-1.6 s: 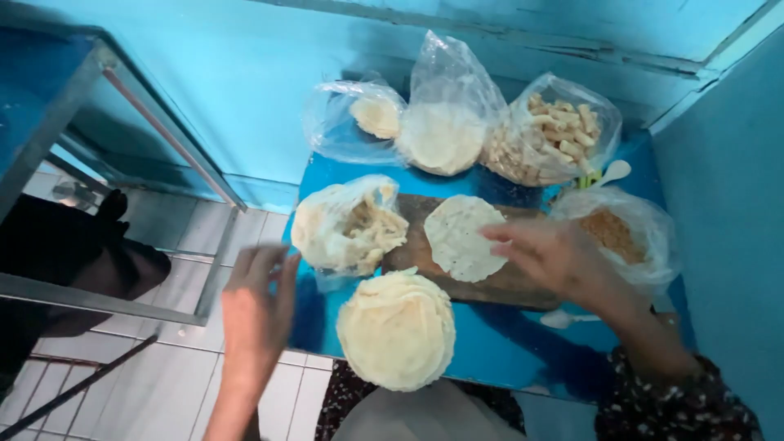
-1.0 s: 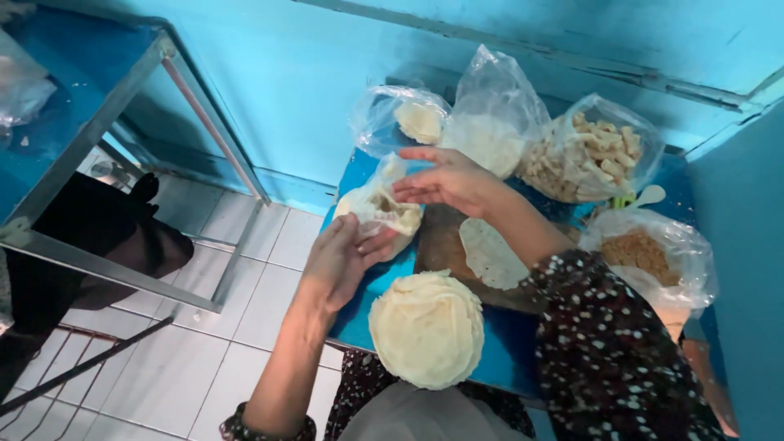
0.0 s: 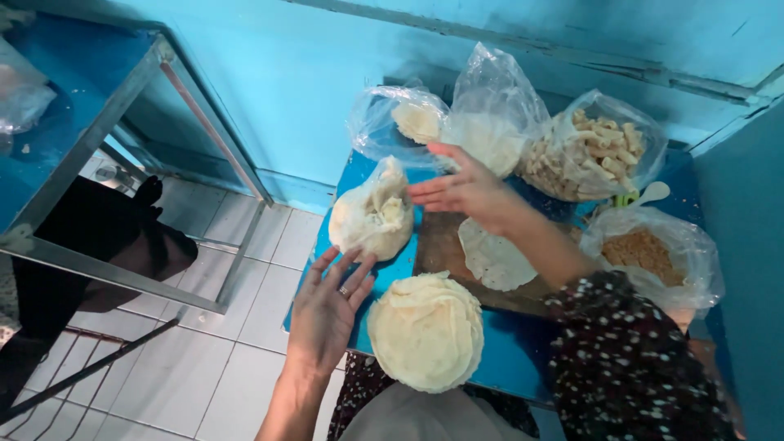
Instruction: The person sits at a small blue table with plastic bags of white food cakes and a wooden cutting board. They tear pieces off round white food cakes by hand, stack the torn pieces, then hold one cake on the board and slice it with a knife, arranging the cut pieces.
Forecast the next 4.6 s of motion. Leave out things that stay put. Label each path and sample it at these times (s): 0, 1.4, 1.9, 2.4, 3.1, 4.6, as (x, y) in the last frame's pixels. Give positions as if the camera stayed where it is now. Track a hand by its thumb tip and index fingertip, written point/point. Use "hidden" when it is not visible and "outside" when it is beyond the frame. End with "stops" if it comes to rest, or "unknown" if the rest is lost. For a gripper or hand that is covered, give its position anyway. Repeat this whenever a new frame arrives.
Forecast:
clear plastic bag of pale mashed filling: (372, 214) (366, 206) (373, 206) (367, 199) (358, 201) (414, 191)
thin translucent round wrapper: (497, 255) (497, 255) (497, 255) (497, 255) (497, 255) (517, 242)
left hand: (336, 267)/(338, 249) (336, 180)/(335, 180) (358, 209)/(342, 182) (353, 220)/(337, 180) (319, 191)/(317, 188) (455, 263)/(479, 253)
right hand: (436, 197)/(428, 149) (417, 243)/(393, 236) (377, 181)/(391, 174) (406, 162)/(414, 159) (378, 161)/(385, 159) (557, 255)/(557, 229)

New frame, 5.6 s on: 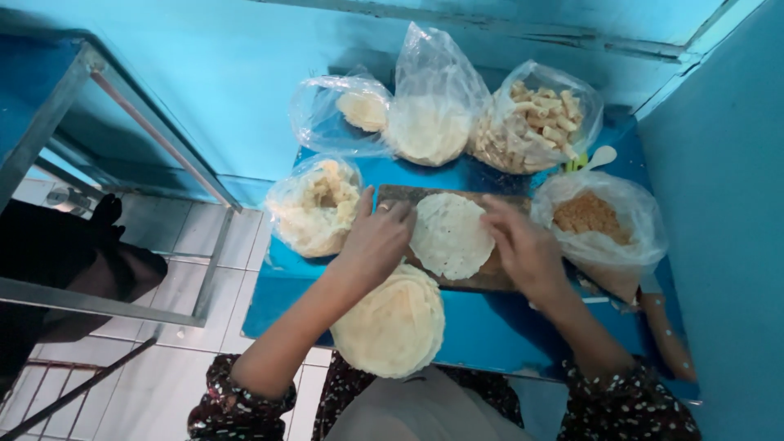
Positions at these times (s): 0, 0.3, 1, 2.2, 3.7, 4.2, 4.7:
thin round white wrapper: hidden hidden (384, 300) (387, 300) (484, 174) (467, 193) (479, 165)
left hand: (399, 233)/(412, 212) (325, 247)/(330, 221) (364, 308)/(383, 286) (403, 322)/(392, 293) (440, 189)/(450, 182) (436, 243)/(450, 208) (438, 179)/(449, 172)
right hand: (491, 229)/(489, 197) (426, 349)/(409, 329) (410, 304)/(388, 274) (404, 318)/(385, 278) (510, 197)/(506, 189) (487, 220)/(484, 211) (504, 165)/(502, 158)

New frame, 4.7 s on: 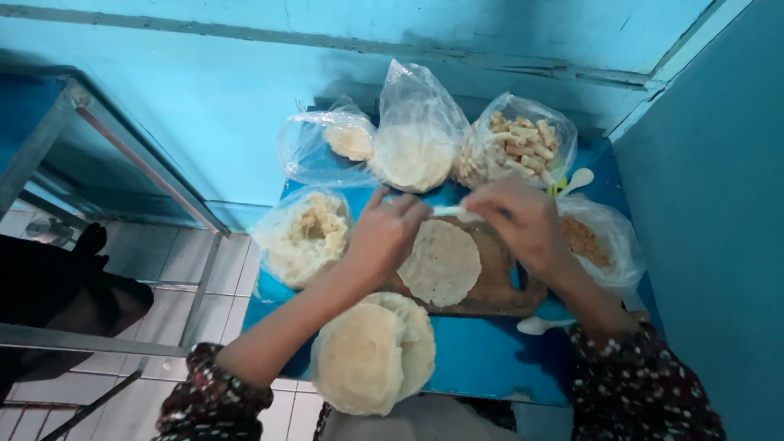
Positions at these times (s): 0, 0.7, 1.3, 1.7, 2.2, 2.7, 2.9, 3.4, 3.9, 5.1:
thin round white wrapper: (451, 213) (443, 252) (446, 258) (447, 258) (449, 258) (445, 244) stops
thin round white wrapper: hidden hidden hidden hidden hidden (371, 353) (369, 355) (390, 290) (430, 285) (466, 270)
left hand: (413, 224)/(423, 217) (404, 288)/(412, 282) (419, 289)/(399, 289) (415, 257)/(420, 244) (411, 253)/(414, 250) (374, 295)/(397, 285) (359, 328)/(364, 310) (327, 348)/(320, 330) (396, 346)/(382, 330) (435, 270)/(442, 246)
right hand: (474, 213)/(472, 207) (487, 293)/(475, 283) (494, 251)/(490, 240) (474, 230)/(476, 214) (495, 217)/(493, 204) (449, 325)/(431, 314) (421, 360)/(402, 352) (419, 263)/(411, 264) (442, 252)/(433, 243) (475, 239)/(464, 209)

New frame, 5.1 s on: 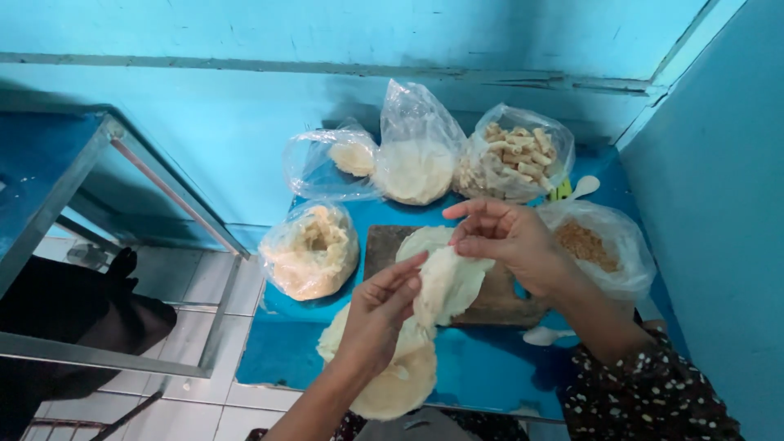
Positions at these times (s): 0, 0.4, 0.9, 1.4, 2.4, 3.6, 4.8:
thin round white wrapper: (448, 279) (485, 290) (421, 268) (431, 267) (451, 265) (446, 259) (453, 264)
thin round white wrapper: hidden hidden hidden hidden (437, 250) (360, 256) (356, 280)
left hand: (419, 280)/(428, 257) (448, 310)/(460, 305) (396, 281)/(422, 277) (440, 287)/(451, 278) (433, 267)/(433, 261) (348, 248)/(332, 217) (345, 282)/(328, 243)
right hand: (459, 247)/(447, 217) (473, 238)/(465, 213) (457, 321)/(452, 297) (458, 286)/(450, 282) (459, 245)/(453, 237) (460, 284)/(449, 276) (488, 255)/(494, 232)

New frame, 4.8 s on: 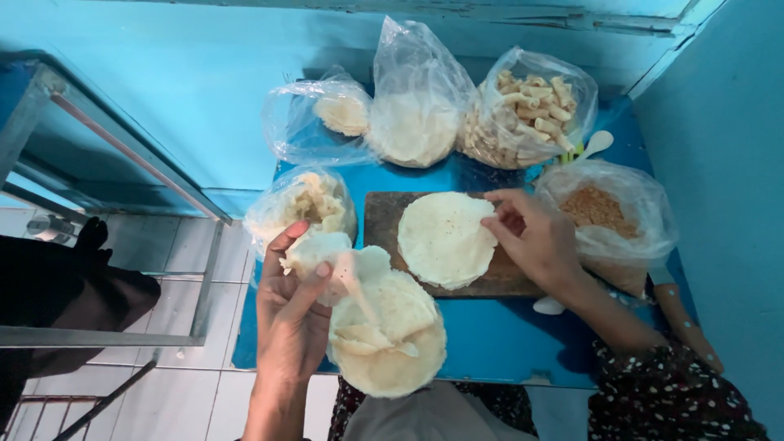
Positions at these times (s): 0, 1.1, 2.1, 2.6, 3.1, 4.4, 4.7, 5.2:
thin round white wrapper: (447, 238) (447, 237) (447, 241) (444, 241) (476, 271) hidden hidden hidden
thin round white wrapper: (338, 265) (328, 274) (372, 271) (373, 276) (435, 270) (436, 277) (450, 251) (445, 242)
left hand: (325, 269)/(304, 222) (311, 269)/(286, 214) (353, 270)/(335, 214) (362, 267)/(344, 208) (426, 243)/(446, 215) (369, 258)/(377, 246) (409, 217)/(414, 213) (402, 219)/(400, 201)
right hand: (485, 225)/(492, 199) (416, 272)/(414, 250) (473, 218)/(475, 189) (473, 223)/(472, 187) (458, 240)/(427, 213) (478, 236)/(469, 227) (470, 208)/(465, 202) (467, 204)/(470, 186)

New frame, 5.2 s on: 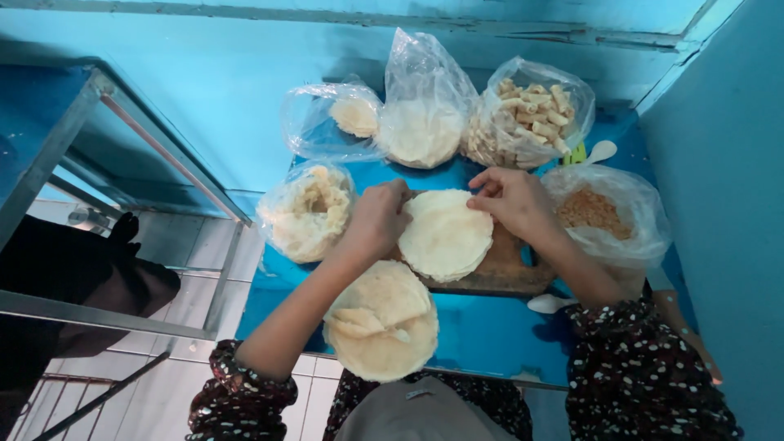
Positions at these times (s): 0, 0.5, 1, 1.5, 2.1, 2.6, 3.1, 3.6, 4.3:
thin round white wrapper: (445, 234) (438, 235) (430, 236) (378, 236) (378, 236) (378, 236) (378, 236) (378, 236) hidden
thin round white wrapper: (380, 306) (380, 306) (380, 306) (368, 302) (389, 267) (366, 295) (401, 313) (363, 301) (439, 245)
left hand: (408, 215)/(406, 198) (403, 221)/(407, 201) (393, 223)/(397, 213) (303, 312)/(292, 296) (366, 321)/(336, 277) (297, 319)/(345, 288) (344, 313)/(379, 292) (349, 330)/(371, 309) (358, 340)/(370, 333)
right hand: (470, 204)/(474, 187) (478, 264)/(467, 249) (471, 273)/(470, 259) (372, 334)/(355, 312) (398, 250)/(390, 247) (394, 315)/(372, 312) (399, 285)/(380, 246) (371, 339)/(355, 295) (444, 202)/(440, 195)

